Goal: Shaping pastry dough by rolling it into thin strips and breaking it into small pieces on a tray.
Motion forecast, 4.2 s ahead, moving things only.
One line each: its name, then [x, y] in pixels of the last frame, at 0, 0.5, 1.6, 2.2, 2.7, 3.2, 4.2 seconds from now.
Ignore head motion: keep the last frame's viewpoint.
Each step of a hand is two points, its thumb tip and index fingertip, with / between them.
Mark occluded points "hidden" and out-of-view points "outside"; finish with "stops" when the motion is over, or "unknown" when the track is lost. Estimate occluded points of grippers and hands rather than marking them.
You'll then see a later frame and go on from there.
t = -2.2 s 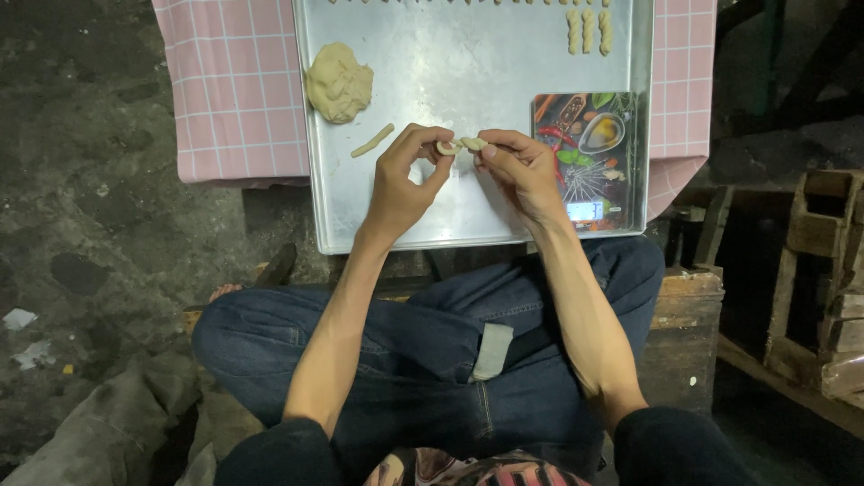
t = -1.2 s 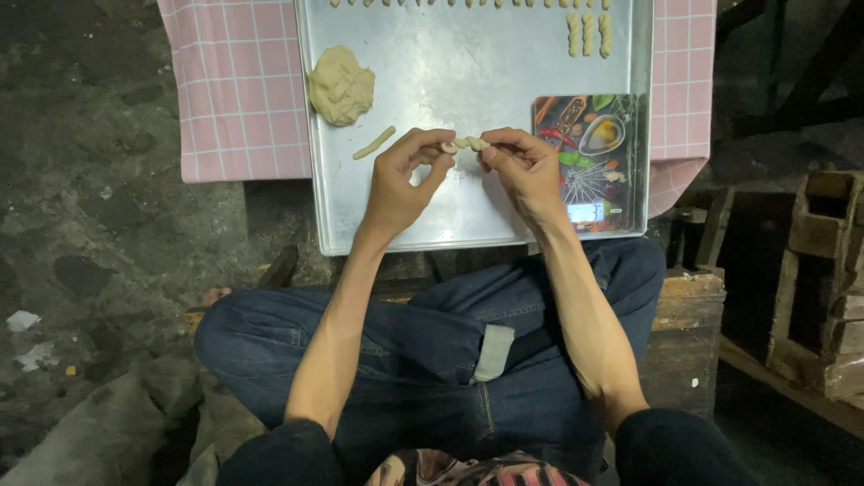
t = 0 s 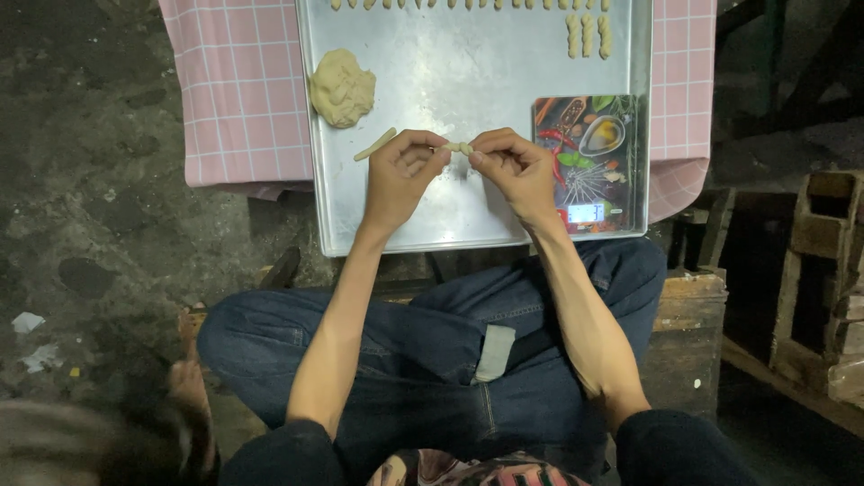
twisted dough piece: [458, 147] [459, 151] [457, 161] [538, 110] [526, 107] [424, 114] [365, 167]
left hand: [449, 153]/[445, 143] [447, 149]/[438, 144] [455, 165]/[431, 139] [540, 103]/[524, 80] [538, 119]/[506, 78] [446, 131]/[406, 101] [361, 172]/[348, 147]
right hand: [470, 154]/[474, 150] [467, 158]/[471, 145] [456, 177]/[462, 159] [539, 136]/[554, 121] [539, 138]/[547, 129] [492, 160]/[497, 153] [400, 178]/[395, 158]

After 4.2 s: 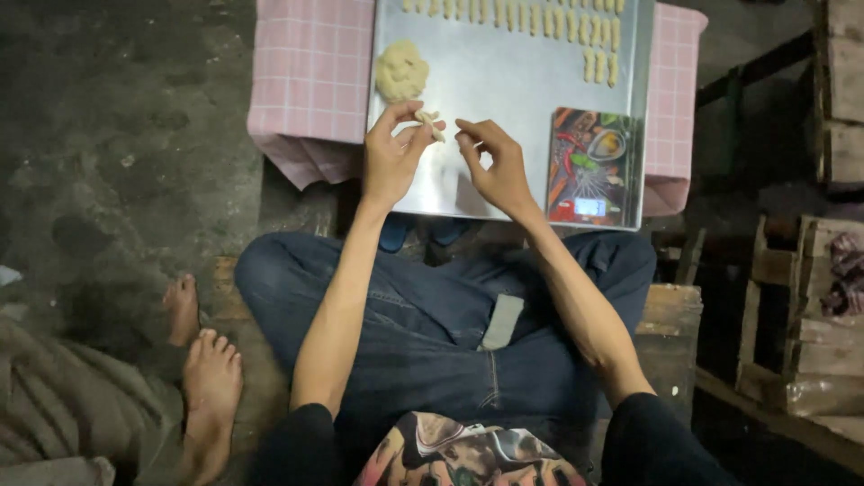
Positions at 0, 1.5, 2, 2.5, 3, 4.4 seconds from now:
twisted dough piece: [429, 126] [575, 61] [572, 65] stops
thin dough strip: [419, 129] [419, 129] [419, 129] [419, 129] [419, 129] [483, 138]
left hand: [428, 126]/[420, 104] [576, 48]/[579, 50] [565, 52]/[571, 54] [563, 54]/[572, 57] [567, 57]/[575, 49] [343, 71]/[343, 76]
right hand: [459, 137]/[456, 121] [571, 73]/[571, 81] [568, 76]/[569, 87] [565, 80]/[569, 86] [570, 77]/[575, 85] [490, 141]/[484, 140]

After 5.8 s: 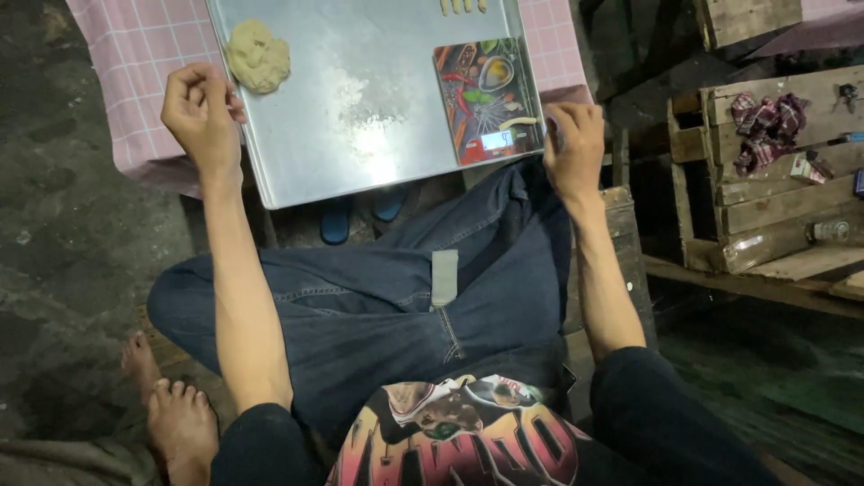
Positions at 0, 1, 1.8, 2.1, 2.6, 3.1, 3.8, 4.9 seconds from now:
thin dough strip: [518, 121] [449, 116] [381, 102] [380, 97] [379, 89] [377, 139] hidden [371, 117]
left hand: [216, 70]/[217, 77] [204, 71]/[208, 77] [168, 54]/[179, 68] [166, 47]/[179, 59] [178, 44]/[184, 62] [364, 147]/[365, 133] [316, 111]/[306, 101] [337, 134]/[326, 127]
right hand: [554, 125]/[549, 107] [452, 122]/[447, 110] [368, 133]/[385, 92] [355, 36]/outside [351, 103]/[368, 52] [389, 145]/[392, 139] [331, 147]/[351, 114] [344, 136]/[356, 81]

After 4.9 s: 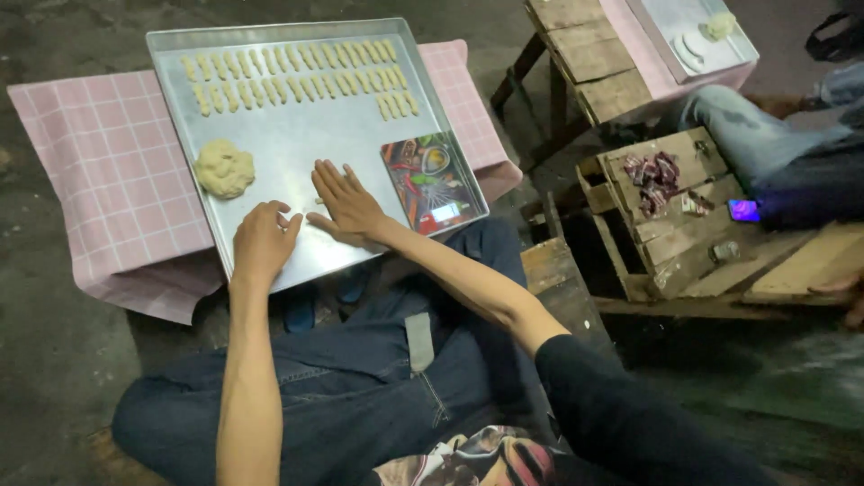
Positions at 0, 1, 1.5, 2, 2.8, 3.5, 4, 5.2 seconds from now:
thin dough strip: [328, 201] [329, 187] [310, 164] [340, 217] [346, 211] [345, 213] stops
left hand: [299, 218]/[288, 213] [243, 208]/[236, 200] [238, 191]/[235, 195] [260, 205]/[254, 203] [332, 214]/[330, 218] [324, 221]/[324, 218] [323, 225]/[320, 212] [306, 213]/[302, 203]
right hand: [304, 220]/[311, 173] [313, 209]/[323, 171] [292, 188]/[304, 147] [336, 233]/[339, 196] [356, 215]/[352, 206] [365, 208]/[364, 206] [362, 206]/[362, 205] [364, 210]/[360, 193]

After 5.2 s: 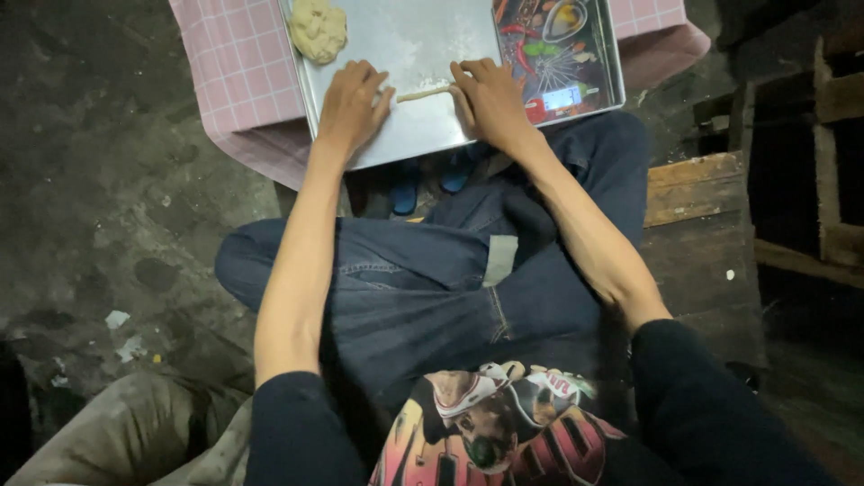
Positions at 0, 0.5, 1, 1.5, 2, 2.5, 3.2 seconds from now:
thin dough strip: [424, 93] [429, 86] [426, 92] [449, 82] [454, 80] [461, 78] hidden
left hand: [390, 87]/[387, 75] [290, 56]/[293, 53] [376, 95]/[375, 86] [446, 86]/[447, 79] [451, 79]/[448, 82] [458, 77]/[450, 82] [460, 83]/[451, 95]
right hand: [452, 89]/[451, 66] [388, 121]/[404, 77] [467, 96]/[457, 74] [456, 88]/[452, 80] [457, 89]/[459, 87] [467, 86]/[469, 85] [373, 20]/[371, 13]

